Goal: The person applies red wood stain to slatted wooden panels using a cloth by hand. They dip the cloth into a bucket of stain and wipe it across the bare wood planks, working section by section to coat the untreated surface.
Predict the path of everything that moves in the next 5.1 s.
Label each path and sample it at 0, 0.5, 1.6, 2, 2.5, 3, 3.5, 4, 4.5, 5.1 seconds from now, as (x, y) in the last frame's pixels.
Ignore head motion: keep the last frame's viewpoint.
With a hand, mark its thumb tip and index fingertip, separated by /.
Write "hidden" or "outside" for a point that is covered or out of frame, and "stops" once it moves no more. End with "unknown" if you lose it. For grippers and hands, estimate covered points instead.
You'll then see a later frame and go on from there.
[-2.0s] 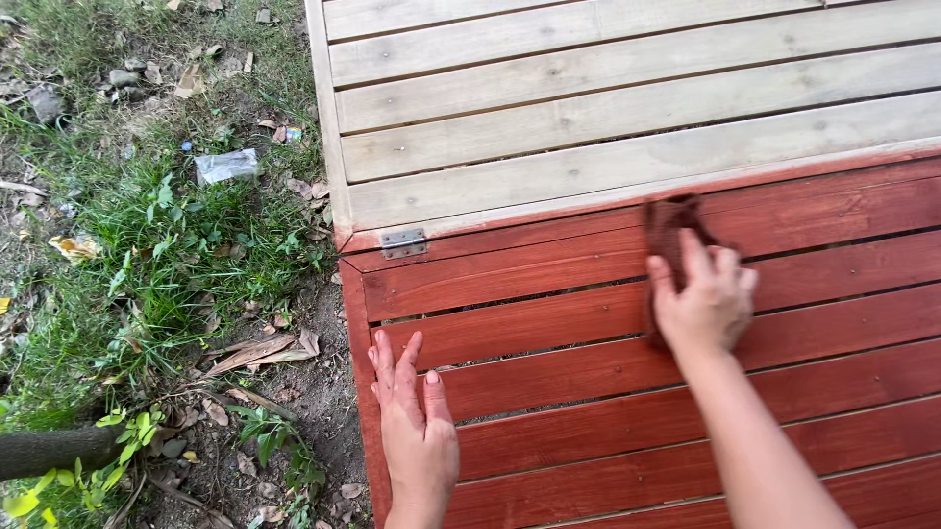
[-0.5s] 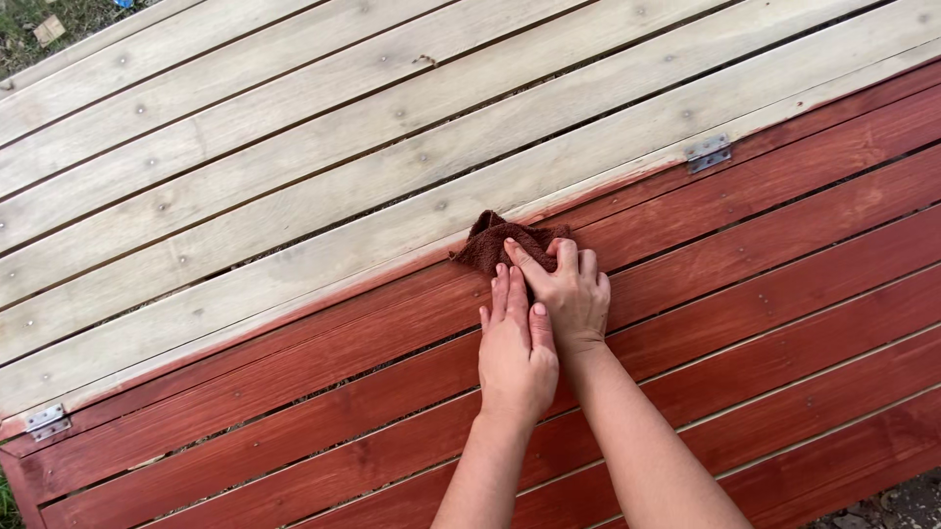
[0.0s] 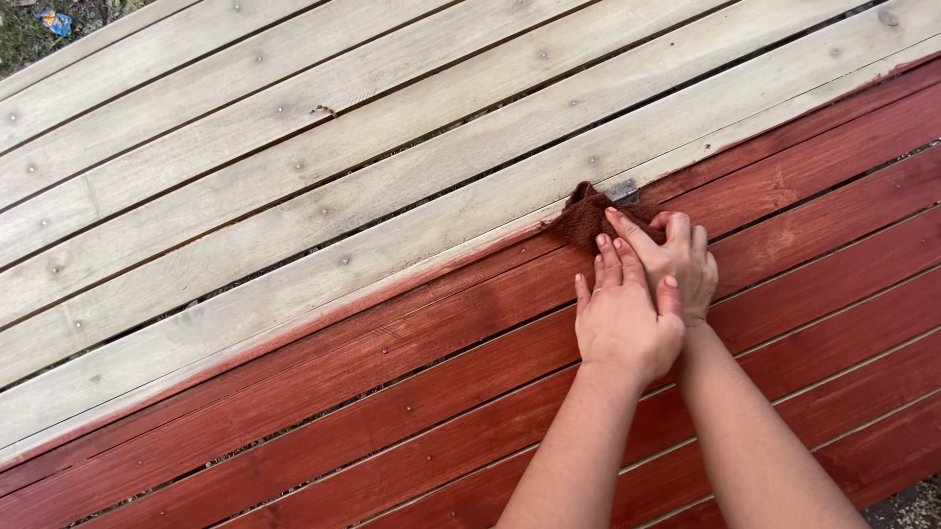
stain-soaked brown cloth: (591, 220) (604, 233) (841, 128) (765, 155) (527, 253) (566, 229) (830, 128) outside outside (844, 153)
left hand: (668, 280)/(612, 238) (678, 304)/(630, 250) outside/(883, 151) (655, 313)/(613, 275) (530, 326)/(483, 292) (589, 333)/(544, 302) (898, 166)/(850, 135) outside outside (926, 144)/(870, 116)
right hand: (609, 251)/(612, 215) (625, 260)/(634, 226) (853, 154)/(875, 120) (755, 194)/(786, 163) (539, 295)/(536, 245) (572, 274)/(540, 245) (824, 169)/(807, 131) outside outside (808, 181)/(797, 126)

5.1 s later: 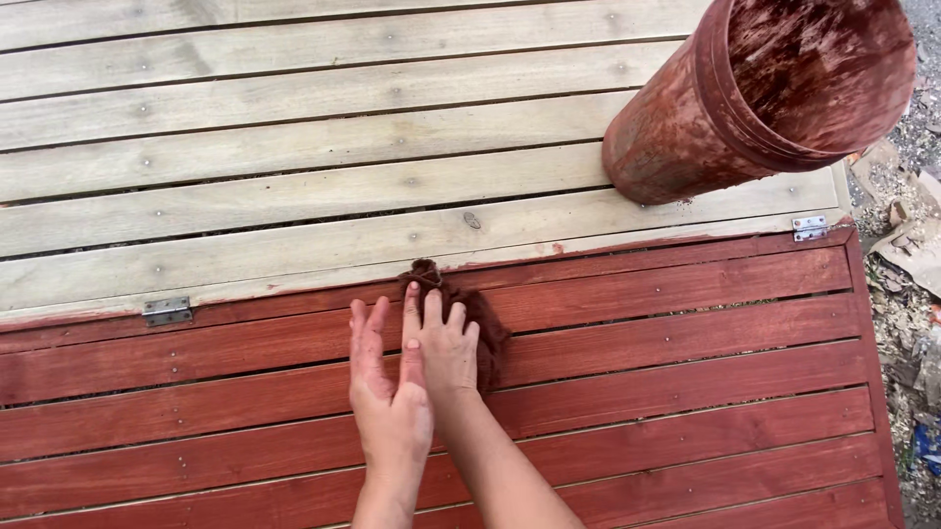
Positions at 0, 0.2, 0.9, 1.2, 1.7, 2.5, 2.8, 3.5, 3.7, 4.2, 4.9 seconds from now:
stain-soaked brown cloth: (459, 316) (417, 327) (499, 281) (621, 267) (887, 311) (405, 374) (244, 313) (464, 280) (596, 265) (871, 264) (795, 217)
left hand: (410, 342)/(383, 303) (328, 344)/(305, 302) (488, 382)/(463, 336) (649, 338)/(626, 292) (800, 333)/(776, 287) (457, 366)/(414, 338) (293, 339)/(228, 318) (497, 309)/(444, 280) (622, 300)/(577, 263) (900, 280)/(842, 257) (765, 273)/(749, 263)
right hand: (424, 331)/(421, 282) (362, 350)/(356, 298) (493, 314)/(469, 276) (611, 298)/(598, 260) (886, 306)/(895, 279) (465, 325)/(418, 312) (448, 324)/(434, 316) (603, 298)/(589, 288) (698, 273)/(684, 262) (905, 282)/(886, 269) (808, 239)/(789, 202)

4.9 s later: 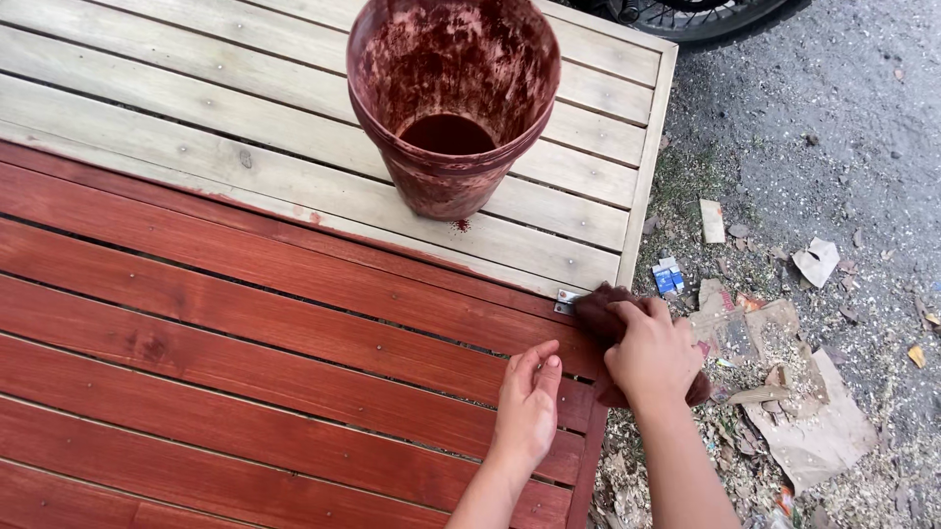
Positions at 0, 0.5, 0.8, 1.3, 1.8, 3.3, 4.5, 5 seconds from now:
stain-soaked brown cloth: (617, 323) (604, 325) (611, 322) (583, 315) (675, 326) hidden (382, 247) (385, 316)
red-stained plastic bucket: (453, 100) (453, 100) (453, 100) (453, 100) (453, 100) (453, 100) (335, 91) (341, 140)
left hand: (554, 359)/(555, 348) (500, 366)/(502, 349) (464, 344)/(461, 329) (516, 397)/(514, 380) (601, 336)/(593, 324) outside/(442, 33) (339, 280)/(339, 301) (362, 369)/(365, 369)
right hand: (622, 350)/(618, 307) (607, 315)/(610, 288) (613, 311)/(612, 284) (584, 311)/(584, 286) (607, 307)/(597, 297) outside/(467, 7) (385, 100)/(401, 121) (405, 112)/(378, 120)

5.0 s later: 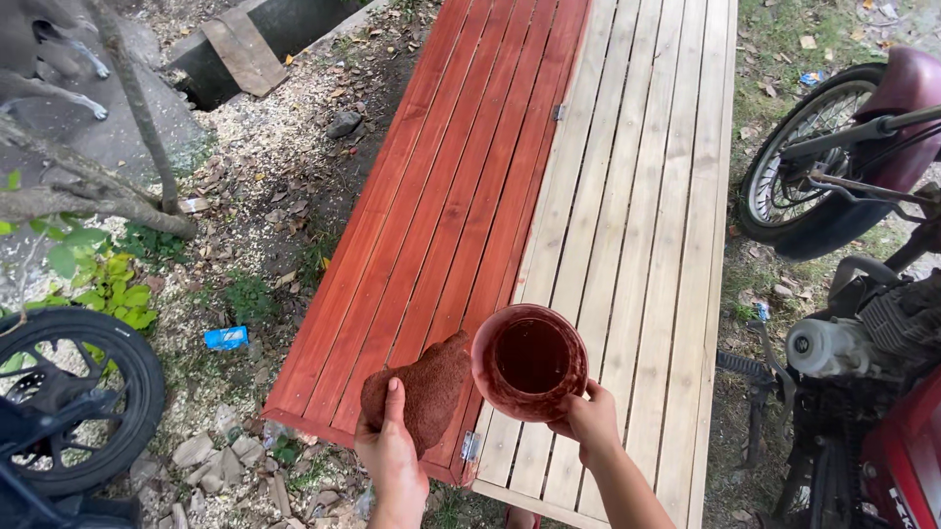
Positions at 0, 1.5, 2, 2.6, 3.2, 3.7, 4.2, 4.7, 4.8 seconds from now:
stain-soaked brown cloth: (419, 394) (434, 431) hidden hidden (426, 431) (422, 420) (427, 429) (434, 433) (436, 432)
red-stained plastic bucket: (529, 363) (416, 455) (417, 450) (423, 449) (423, 443) (416, 430) stops
left hand: (390, 384)/(394, 383) (452, 427)/(437, 407) (439, 451)/(430, 420) (436, 439)/(429, 408) (428, 445)/(415, 423) (417, 424)/(408, 412) (382, 399)/(389, 404) (404, 396)/(414, 401) (407, 398)/(417, 403)
right hand: (563, 401)/(562, 381) (475, 393)/(476, 389) (479, 405)/(478, 405) (487, 405)/(488, 410) (485, 385)/(486, 384) (421, 387)/(421, 400) (426, 384)/(426, 398) (436, 391)/(429, 409) (433, 391)/(424, 408)

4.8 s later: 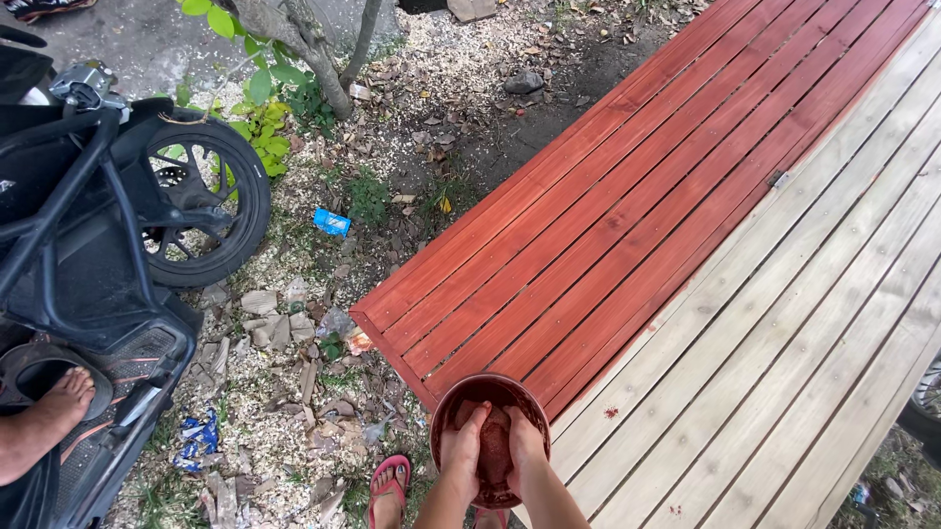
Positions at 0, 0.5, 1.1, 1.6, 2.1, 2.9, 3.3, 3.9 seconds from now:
right hand: (512, 402)/(491, 411) (511, 390)/(490, 404) (515, 398)/(493, 412) (499, 398)/(492, 416) (511, 394)/(515, 424) (504, 392)/(500, 419) (493, 390)/(501, 423) (495, 393)/(496, 419)

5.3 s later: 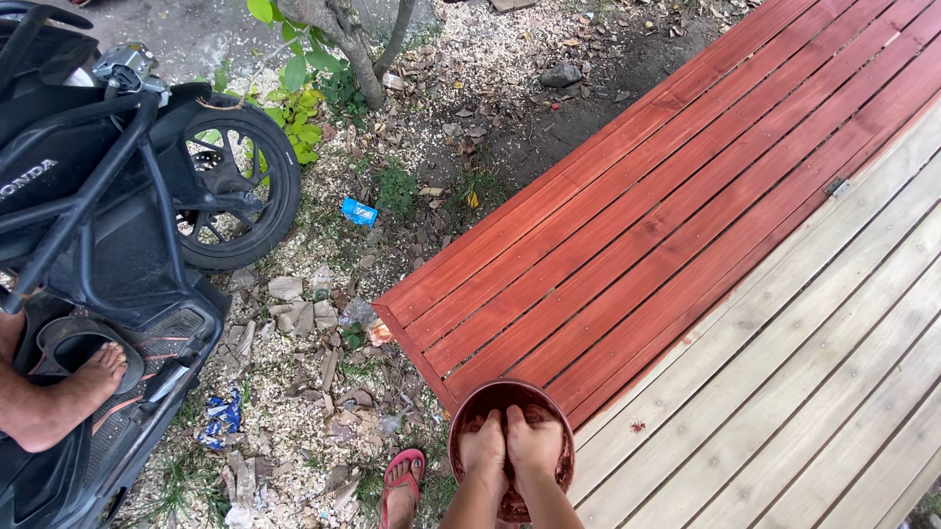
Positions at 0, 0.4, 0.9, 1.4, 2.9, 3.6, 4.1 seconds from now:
stain-soaked brown cloth: (507, 433) (506, 436) (510, 432) (505, 446) (520, 429) (516, 409) (514, 400)
left hand: (497, 401)/(508, 418) (497, 402)/(507, 419) (502, 401)/(501, 409) (486, 395)/(488, 398) (507, 392)/(507, 398) (488, 389)/(500, 394) (485, 386)/(495, 388)
right hand: (509, 402)/(512, 425) (509, 404)/(511, 417) (509, 403)/(511, 417) (511, 422)/(519, 409) (517, 412)/(549, 396) (501, 403)/(516, 399) (503, 394)/(514, 392)

